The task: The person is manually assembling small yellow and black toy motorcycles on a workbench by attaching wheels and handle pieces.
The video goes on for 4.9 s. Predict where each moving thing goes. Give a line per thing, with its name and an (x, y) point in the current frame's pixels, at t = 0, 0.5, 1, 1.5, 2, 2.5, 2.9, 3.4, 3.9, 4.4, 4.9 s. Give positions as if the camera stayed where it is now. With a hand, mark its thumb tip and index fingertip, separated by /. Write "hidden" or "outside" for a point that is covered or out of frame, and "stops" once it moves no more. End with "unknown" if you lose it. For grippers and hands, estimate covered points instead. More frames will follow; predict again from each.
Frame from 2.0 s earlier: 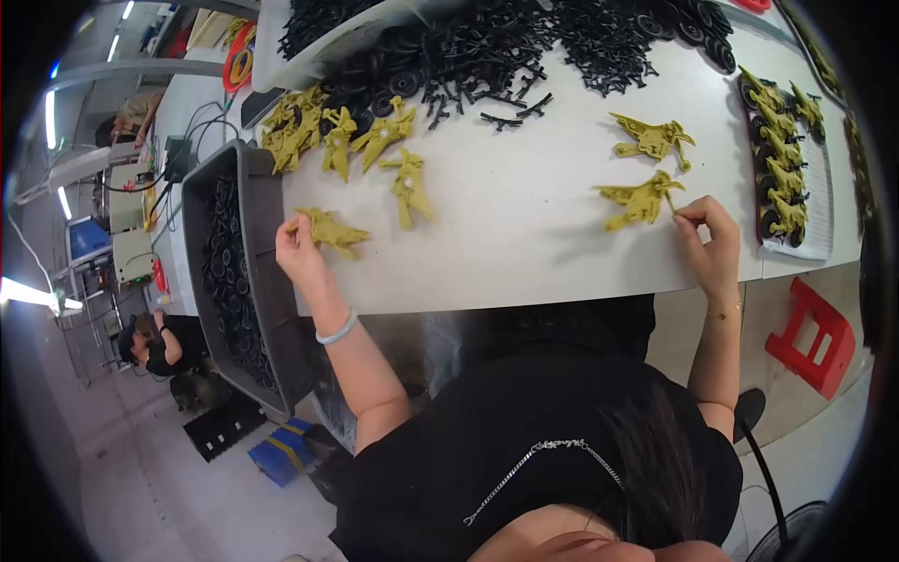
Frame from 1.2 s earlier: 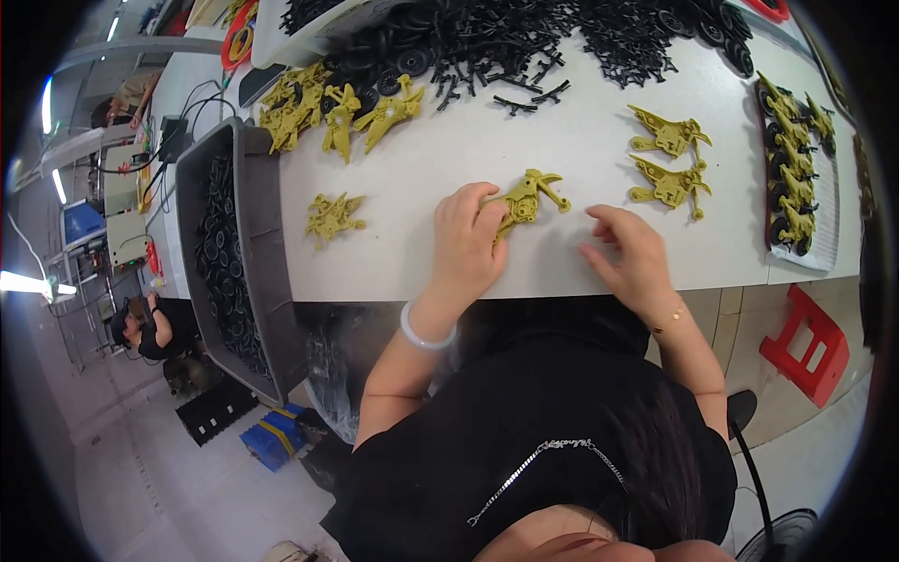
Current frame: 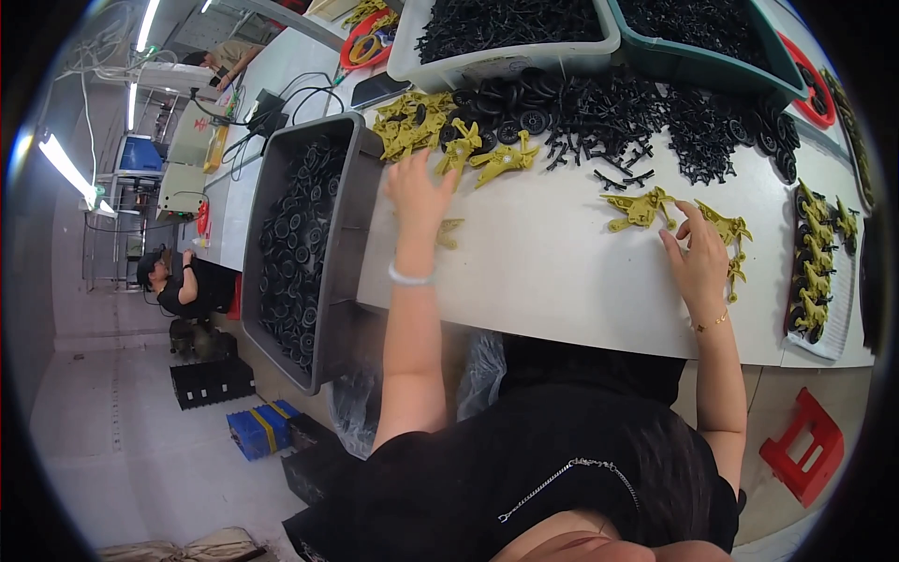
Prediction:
yellow motorcycle frame half: (458, 146) (607, 275) (628, 277) (640, 266) (644, 249) (637, 254) stops
yellow motorcycle frame half: (504, 159) (504, 159) (504, 159) (504, 159) (504, 159) (523, 186) (570, 225) (560, 233) stops
yellow motorcycle shell half: hidden hidden hidden hidden hidden hidden hidden (476, 198) (425, 224) (417, 224) (417, 224)
black spoked toy wheel: hidden hidden hidden hidden hidden hidden hidden hidden hidden (766, 145) (635, 234)
left hand: (447, 173)/(427, 156) (569, 277)/(574, 267) (609, 313)/(614, 306) (630, 284)/(648, 277) (392, 202)/(379, 196) (504, 201)/(506, 179) (567, 244)/(576, 234) (461, 181)/(459, 174) (405, 196)/(398, 183) (507, 156)/(508, 143) (506, 156)/(504, 140)
right hand: (670, 232)/(677, 215) (637, 308)/(644, 285) (636, 310)/(650, 275) (645, 310)/(657, 312) (665, 282)/(674, 277) (653, 290)/(659, 276) (588, 264)/(595, 254) (594, 265)/(599, 258) (738, 190)/(744, 174) (765, 154)/(769, 146) (640, 253)/(637, 212)

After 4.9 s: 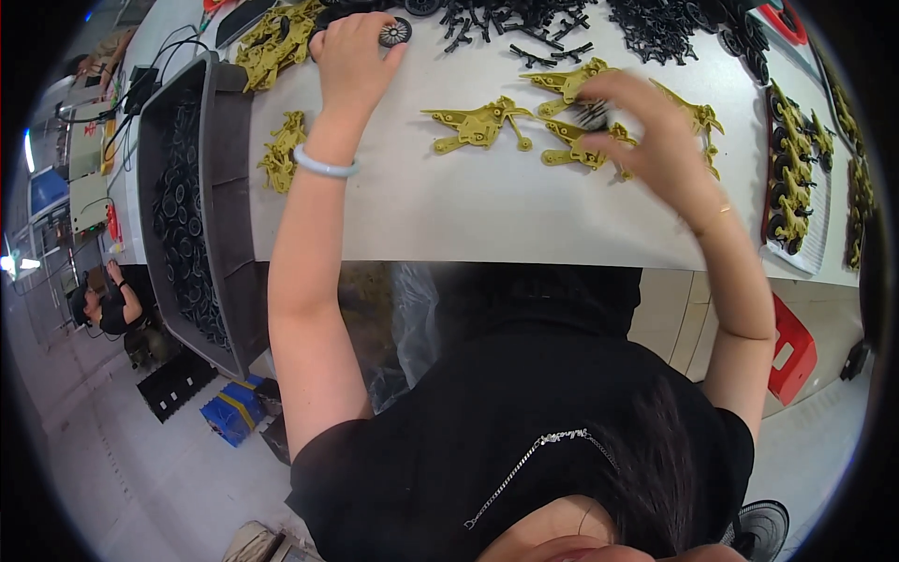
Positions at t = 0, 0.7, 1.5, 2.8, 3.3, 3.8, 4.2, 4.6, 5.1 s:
black spoked toy wheel: (393, 32) (440, 148) (408, 149) stops
black spoked toy wheel: (593, 115) (524, 145) (490, 161) stops
black spoked toy wheel: hidden hidden hidden (558, 163) (530, 174) (536, 180) stops
black spoked toy wheel: hidden hidden hidden (630, 180) (607, 192) stops
black spoked toy wheel: hidden hidden hidden hidden hidden (359, 50) (372, 64) (414, 68) (551, 113)
black spoked toy wheel: hidden hidden hidden hidden hidden (726, 55) (678, 86) (633, 105) (632, 107)
left hand: (399, 48)/(394, 30) (444, 170)/(442, 135) (367, 83)/(363, 58) (539, 183)/(556, 149) (516, 199)/(526, 159) (367, 75)/(363, 59) (378, 81)/(372, 68) (420, 90)/(415, 60) (540, 135)/(550, 108)
right hand: (590, 145)/(583, 93) (535, 169)/(520, 133) (653, 74)/(657, 52) (627, 201)/(629, 164) (617, 204)/(629, 160) (732, 68)/(738, 58) (666, 111)/(669, 70) (624, 130)/(620, 89) (624, 132)/(619, 92)

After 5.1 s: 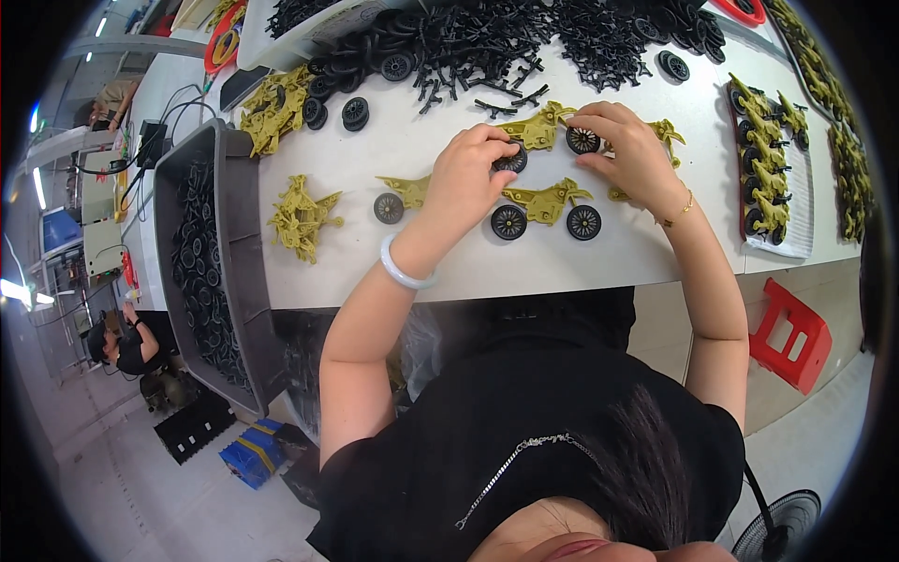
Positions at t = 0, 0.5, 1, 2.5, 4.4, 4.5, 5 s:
black spoked toy wheel: (511, 157) (486, 154) stops
black spoked toy wheel: (583, 138) (561, 144) stops
black spoked toy wheel: (355, 114) (355, 114) (358, 111) (625, 204) (620, 209) stops
black spoked toy wheel: (673, 66) (673, 66) (683, 73) (692, 213) (702, 234) stops
black spoked toy wheel: hidden hidden hidden (382, 114) (618, 151) stops
black spoked toy wheel: hidden hidden hidden (687, 83) (687, 159) (685, 159) (679, 160)
left hand: (507, 178)/(512, 151) (480, 173)/(479, 145) (360, 126)/(348, 109) (602, 221)/(612, 195) (608, 169)/(612, 140) (609, 170)/(613, 140) (597, 171)/(596, 132)
right hand: (583, 161)/(572, 124) (593, 134)/(586, 92) (673, 81)/(678, 63) (666, 232)/(678, 199) (685, 168)/(689, 136) (681, 172)/(685, 140) (677, 203)/(690, 164)

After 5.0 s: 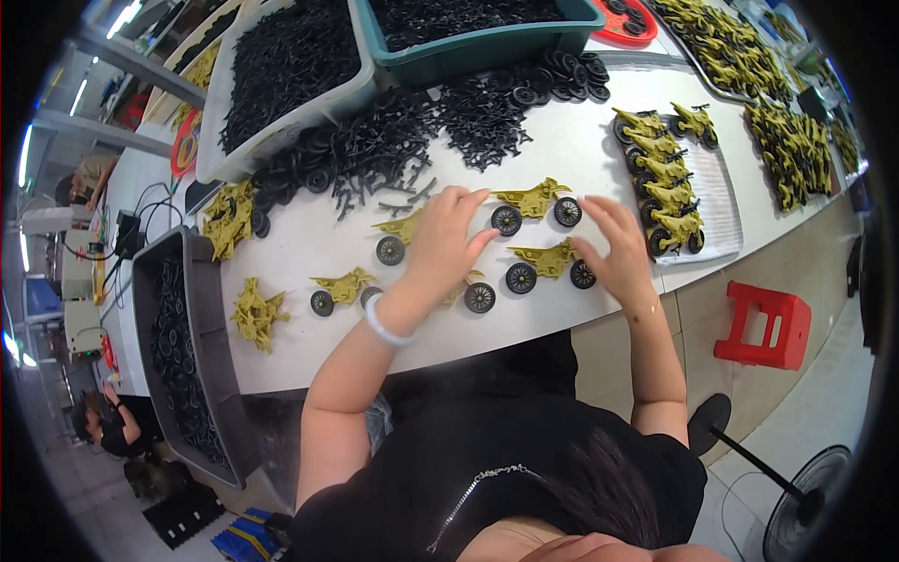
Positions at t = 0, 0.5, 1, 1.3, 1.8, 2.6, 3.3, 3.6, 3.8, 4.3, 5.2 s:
black spoked toy wheel: (371, 298) (371, 298) (371, 298) (371, 298) (371, 298) (371, 298) (379, 273) (383, 273) (383, 274) stops
black toy handlebar: hidden hidden hidden hidden (345, 144) (417, 374) (352, 234) (356, 246) (356, 251) (352, 253) (348, 250)
left hand: (486, 241)/(480, 207) (410, 279)/(388, 243) (373, 273)/(344, 240) (366, 180)/(366, 163) (351, 144)/(346, 142) (414, 374)/(412, 367) (362, 298)/(355, 279) (363, 294)/(361, 280) (360, 288)/(360, 284) (355, 293)/(353, 285) (354, 299)/(350, 287)
right hand: (570, 248)/(573, 209) (546, 274)/(536, 239) (549, 257)/(550, 230) (546, 261)/(549, 237) (545, 254)/(549, 235) (429, 385)/(420, 373) (356, 241)/(353, 236) (359, 246)/(355, 245) (359, 248)/(351, 248) (356, 259)/(350, 253) outside

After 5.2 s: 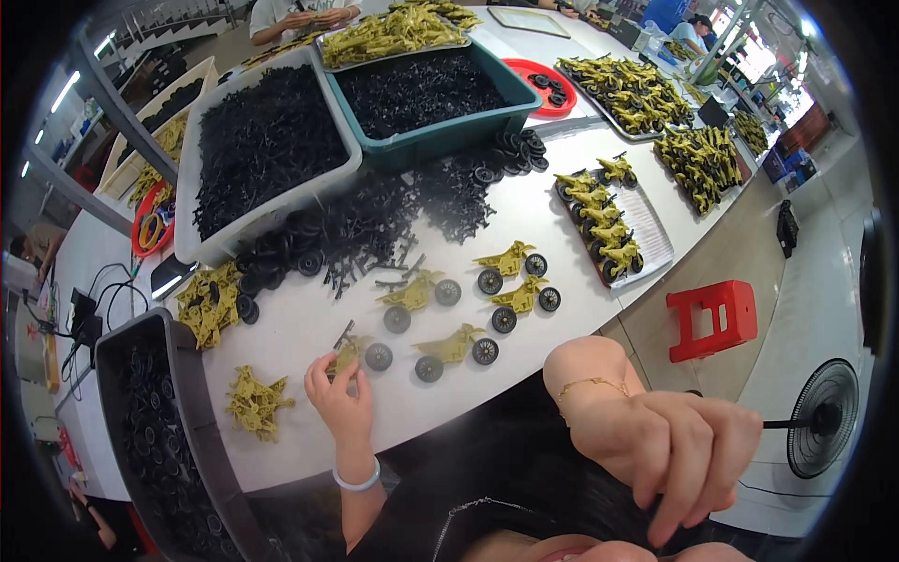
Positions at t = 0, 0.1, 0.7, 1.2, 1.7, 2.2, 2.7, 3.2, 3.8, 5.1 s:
yellow motorcycle frame half: (347, 358) (347, 359) (344, 357) (348, 359) (341, 357) (340, 356) (339, 353) (328, 365) (325, 376) (325, 376)
black spoked toy wheel: hidden hidden hidden (348, 388) hidden hidden hidden hidden (320, 405) (320, 405)
black spoked toy wheel: (378, 357) (377, 360) (372, 357) (377, 358) (367, 343) (362, 341) (363, 340) (358, 357) (355, 365) (355, 365)
black toy handlebar: (343, 334) (342, 337) (337, 337) (341, 338) (331, 337) (328, 343) (328, 343) (319, 345) (318, 352) (318, 352)
small black kickstand peg: hidden hidden hidden (483, 212) (358, 369) (349, 375) hidden hidden hidden (344, 389)
left hand: (359, 379)/(353, 368) (357, 379)/(351, 367) (352, 371)/(344, 358) (353, 381)/(340, 361) (356, 373)/(344, 357) (354, 376)/(348, 360) (355, 375)/(349, 362) (337, 382)/(329, 366) (417, 322)/(414, 310) (415, 319)/(420, 319)
right hand: (730, 493)/(698, 490) (724, 507)/(701, 502) (658, 472)/(645, 464) (486, 215)/(490, 207) (376, 358)/(380, 350) (372, 364)/(383, 361) (373, 368)/(381, 365) (403, 275)/(407, 273) (415, 255)/(414, 254) (429, 282)/(421, 279)

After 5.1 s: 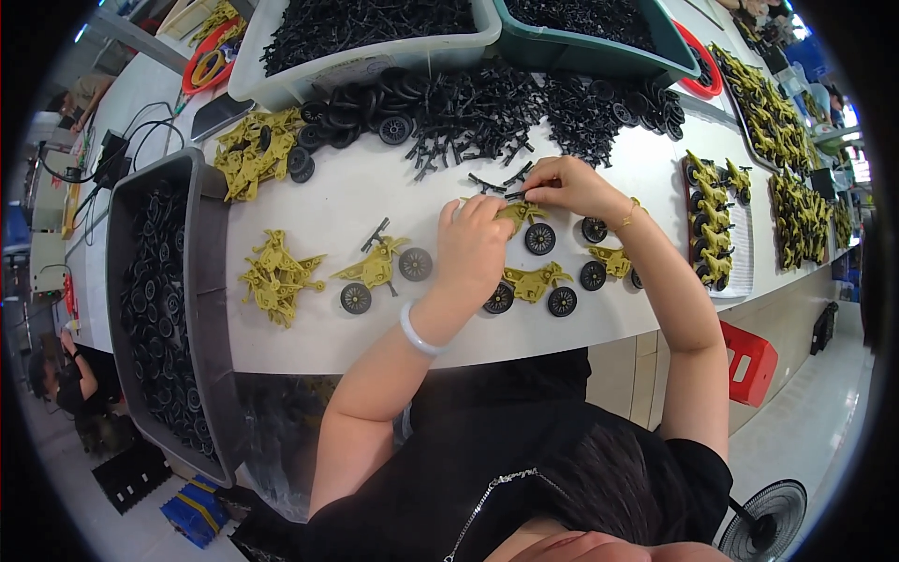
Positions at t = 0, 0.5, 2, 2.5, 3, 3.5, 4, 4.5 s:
black toy handlebar: (518, 174) (518, 174) (518, 174) (518, 174) (526, 168) (543, 269) (543, 270) (536, 273)
small black kickstand peg: hidden (606, 162) (516, 231) (519, 229) (516, 232) stops
left hand: (502, 236)/(506, 237) (507, 240)/(508, 234) (501, 229)/(504, 233) (501, 230)/(508, 229) (527, 276)/(532, 262) (516, 314)/(526, 301) (518, 317)/(525, 303) (519, 318)/(520, 307)
right hand: (530, 199)/(522, 193) (598, 157)/(604, 156) (530, 237)/(537, 239) (527, 234)/(534, 234) (531, 169)/(531, 161) (549, 274)/(548, 267) stops

